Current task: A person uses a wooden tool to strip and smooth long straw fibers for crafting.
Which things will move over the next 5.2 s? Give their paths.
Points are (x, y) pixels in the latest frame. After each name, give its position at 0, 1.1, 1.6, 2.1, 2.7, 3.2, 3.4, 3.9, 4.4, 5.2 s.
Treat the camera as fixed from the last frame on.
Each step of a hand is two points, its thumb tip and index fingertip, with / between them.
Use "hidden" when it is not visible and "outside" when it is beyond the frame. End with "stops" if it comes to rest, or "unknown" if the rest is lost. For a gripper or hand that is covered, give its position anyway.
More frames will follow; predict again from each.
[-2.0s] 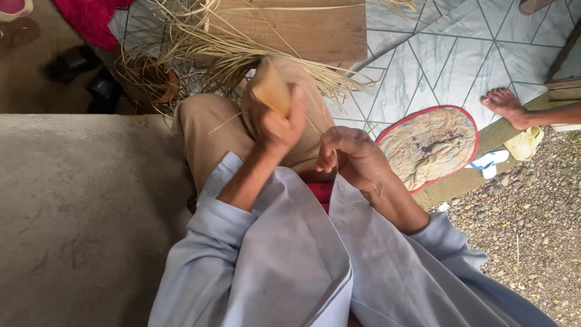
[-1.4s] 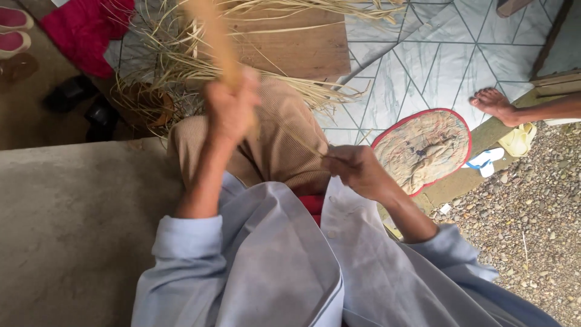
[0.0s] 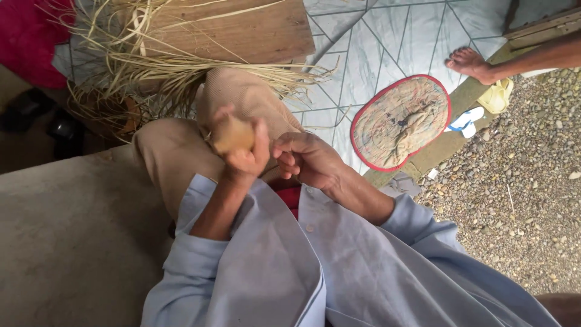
flat wooden stripping tool: (233, 136) (44, 148) (157, 131) (181, 131) (201, 119) (136, 101) (149, 94) (285, 108) (211, 66) (191, 68)
long straw strip: (272, 150) (181, 115) (231, 132) (222, 111) (221, 116) (207, 111) (203, 94) (213, 119) (263, 123) (256, 84)
left hand: (258, 120)/(256, 119) (42, 102)/(51, 105) (195, 117)/(202, 131) (211, 122)/(213, 113) (231, 115)/(231, 114) (178, 97)/(181, 101) (176, 95)/(181, 103) (291, 119)/(276, 129) (221, 76)/(218, 100) (208, 85)/(203, 87)
right hand: (278, 143)/(278, 152) (306, 127)/(305, 134) (268, 140)/(266, 147) (256, 127)/(254, 130) (255, 135)/(256, 141) (277, 145)/(275, 145) (278, 129)/(278, 133) (285, 136)/(288, 145) (315, 152)/(321, 162) (321, 91)/(315, 96)

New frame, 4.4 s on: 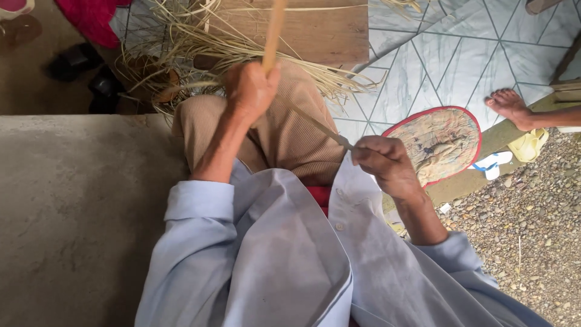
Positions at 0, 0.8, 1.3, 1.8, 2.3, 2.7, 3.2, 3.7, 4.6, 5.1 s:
flat wooden stripping tool: (271, 55) (250, 52) (242, 39) (242, 41) (218, 44) (208, 46) (198, 45) (193, 62) (188, 79) (183, 68)
long straw strip: (309, 118) (306, 81) (308, 70) (305, 69) hidden hidden hidden hidden hidden hidden
long straw strip: (309, 9) (309, 9) (309, 9) (309, 9) (309, 9) (309, 9) (309, 9) (309, 9) (331, 23) (226, 28)
left hand: (277, 65)/(268, 88) (262, 72)/(256, 73) (246, 54)/(239, 54) (247, 58)/(244, 58) (230, 48)/(227, 43) (231, 49)/(234, 49) (219, 33)/(224, 40) (209, 46)/(215, 52) (202, 66)/(205, 72) (206, 66)/(214, 65)
right hand: (355, 155)/(359, 167) (365, 101)/(359, 104) (367, 90)/(366, 90) (358, 103)/(355, 103) (298, 39)/(299, 36) (286, 10)/(284, 4) (298, 61)/(295, 55) (293, 11)/outside outside (274, 77)/(266, 72)

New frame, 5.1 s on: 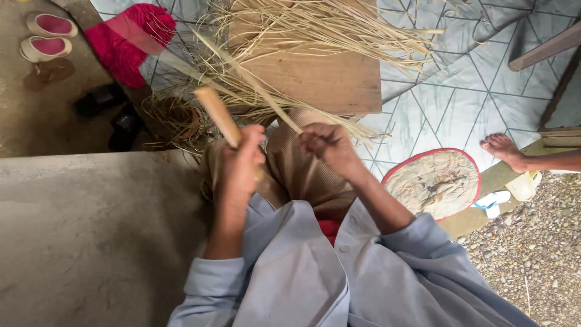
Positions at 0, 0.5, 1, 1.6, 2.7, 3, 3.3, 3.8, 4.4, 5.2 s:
flat wooden stripping tool: (230, 130) (247, 148) (138, 153) (206, 118) (256, 110) (213, 105) (300, 195) (293, 191) (181, 101) (306, 119)
long straw strip: (259, 89) (263, 142) (245, 135) (277, 136) (316, 160) (307, 139) (253, 166) (270, 132) (285, 161) (328, 179)
left hand: (251, 129)/(255, 127) (278, 143)/(274, 157) (196, 134)/(183, 139) (237, 112)/(248, 123) (271, 112)/(267, 129) (234, 105)/(230, 124) (325, 172)/(324, 156) (325, 180)/(323, 161) (195, 93)/(209, 99) (316, 127)/(304, 143)
right hand: (307, 138)/(301, 134) (297, 144)/(294, 148) (330, 132)/(329, 136) (322, 149)/(319, 151) (394, 208)/(401, 216) (399, 154)/(415, 163) (325, 162)/(323, 171) (324, 161)/(319, 169) (348, 203)/(350, 212) (354, 208)/(362, 219)

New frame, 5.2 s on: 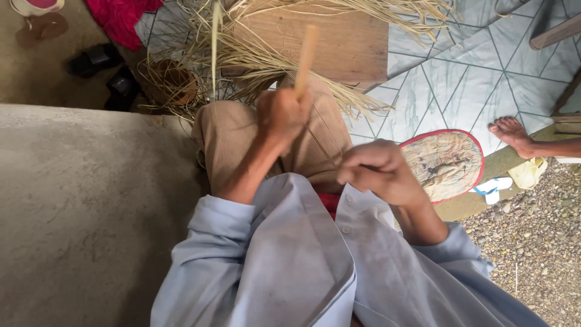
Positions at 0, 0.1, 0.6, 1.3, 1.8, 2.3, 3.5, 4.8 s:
flat wooden stripping tool: (302, 80) (275, 77) (307, 96) (222, 56) (314, 127) (210, 51) (310, 82) (290, 78)
long straw strip: (322, 145) (320, 138) (319, 127) (342, 125) (247, 123) (311, 118) (368, 137) (323, 131)
left hand: (312, 89)/(300, 107) (292, 83)/(283, 101) (320, 101)/(306, 118) (235, 66)/(236, 89) (341, 130)/(336, 116) (234, 46)/(234, 66) (321, 81)/(314, 103) (299, 87)/(287, 98)
right hand: (343, 170)/(351, 182) (381, 185)/(389, 196) (330, 122)/(324, 123) (482, 162)/(482, 175) (342, 129)/(340, 138) (387, 162)/(383, 172) (466, 177)/(469, 185) (360, 157)/(358, 157)

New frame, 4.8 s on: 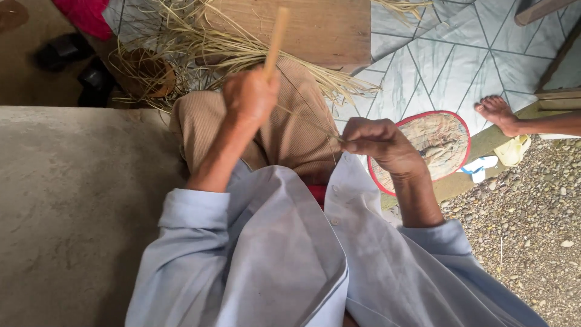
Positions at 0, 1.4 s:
flat wooden stripping tool: (271, 65) (178, 41)
long straw strip: (307, 121) (270, 98)
left hand: (280, 75)/(269, 87) (199, 36)/(202, 64)
right hand: (345, 146)/(343, 146) (337, 155)/(340, 163)

